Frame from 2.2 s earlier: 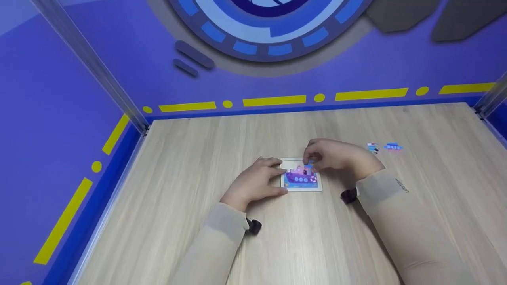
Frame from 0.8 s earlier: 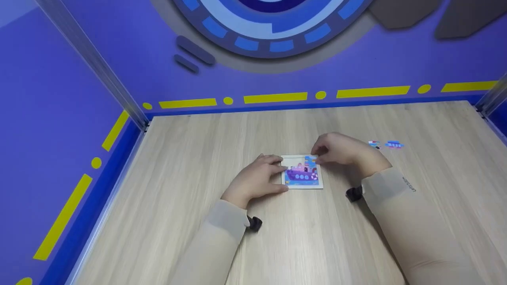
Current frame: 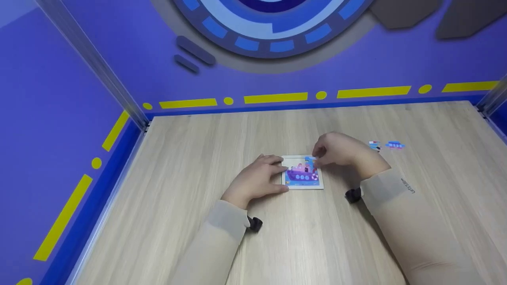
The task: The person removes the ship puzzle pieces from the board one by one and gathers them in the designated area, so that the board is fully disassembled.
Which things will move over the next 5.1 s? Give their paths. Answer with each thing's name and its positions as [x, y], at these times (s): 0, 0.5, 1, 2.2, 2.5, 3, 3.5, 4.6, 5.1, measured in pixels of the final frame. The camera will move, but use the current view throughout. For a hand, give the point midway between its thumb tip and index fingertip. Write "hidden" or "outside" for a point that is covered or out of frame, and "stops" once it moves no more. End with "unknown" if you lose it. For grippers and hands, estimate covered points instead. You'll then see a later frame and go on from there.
light blue sky puzzle piece: [311, 162] [311, 161] [311, 161] [383, 115] [415, 114] [426, 122] [422, 137] [416, 144] [418, 145]
right hand: [316, 164] [315, 165] [316, 161] [389, 114] [423, 114] [433, 120] [425, 134] [423, 141] [427, 140]

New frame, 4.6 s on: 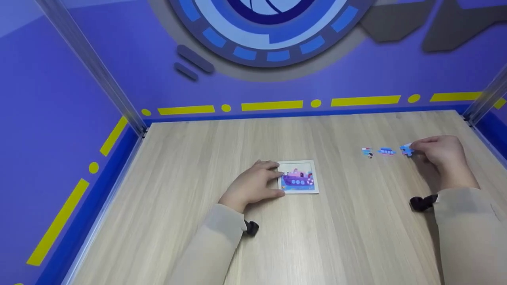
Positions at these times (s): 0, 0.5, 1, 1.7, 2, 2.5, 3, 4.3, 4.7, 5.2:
right hand: [413, 148] [417, 147] [405, 139] [332, 133] [313, 142] [295, 164] [296, 172] [292, 180] stops

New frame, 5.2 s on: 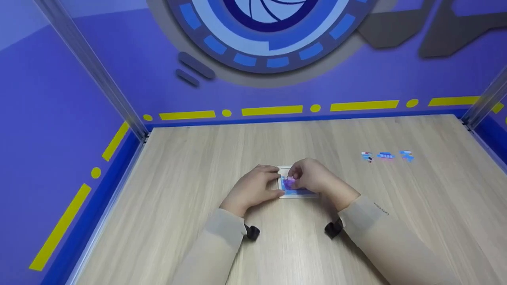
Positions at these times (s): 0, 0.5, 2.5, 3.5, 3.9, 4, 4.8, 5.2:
purple ship bow puzzle piece: [288, 181] [288, 181] [287, 185] [306, 155] [335, 146] [344, 143] [373, 161] [373, 170]
right hand: [294, 185] [293, 184] [293, 187] [309, 156] [341, 148] [349, 147] [381, 163] [381, 170]

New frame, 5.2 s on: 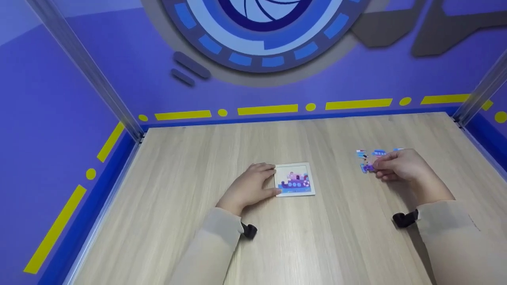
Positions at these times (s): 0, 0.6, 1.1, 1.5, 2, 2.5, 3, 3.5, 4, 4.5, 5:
right hand: [375, 167] [376, 169] [373, 164] [345, 154] [309, 156] [303, 162] [299, 171] [298, 179] stops

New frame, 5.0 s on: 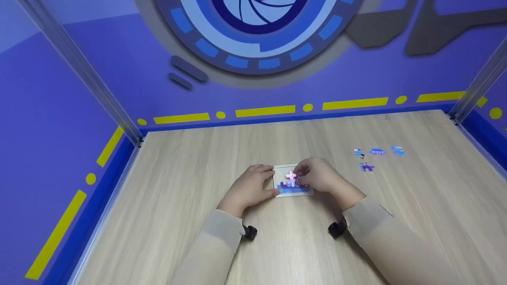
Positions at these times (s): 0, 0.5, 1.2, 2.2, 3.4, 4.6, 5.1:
pink pig puzzle piece: [292, 178] [292, 176] [292, 176] [301, 160] [376, 148] [382, 163] [383, 164]
right hand: [297, 180] [296, 177] [297, 177] [308, 160] [380, 147] [384, 164] [388, 163]

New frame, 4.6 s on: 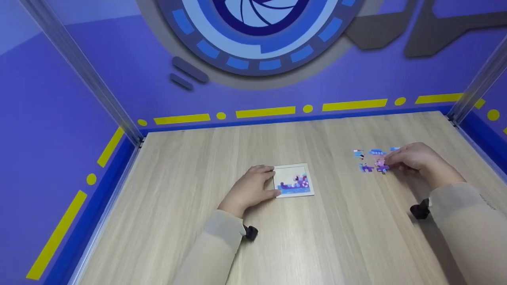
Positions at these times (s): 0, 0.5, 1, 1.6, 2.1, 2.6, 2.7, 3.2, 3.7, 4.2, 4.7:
right hand: [383, 165] [387, 164] [377, 156] [336, 159] [317, 164] [308, 174] [308, 177] [309, 183] [308, 183] [308, 180] [308, 178]

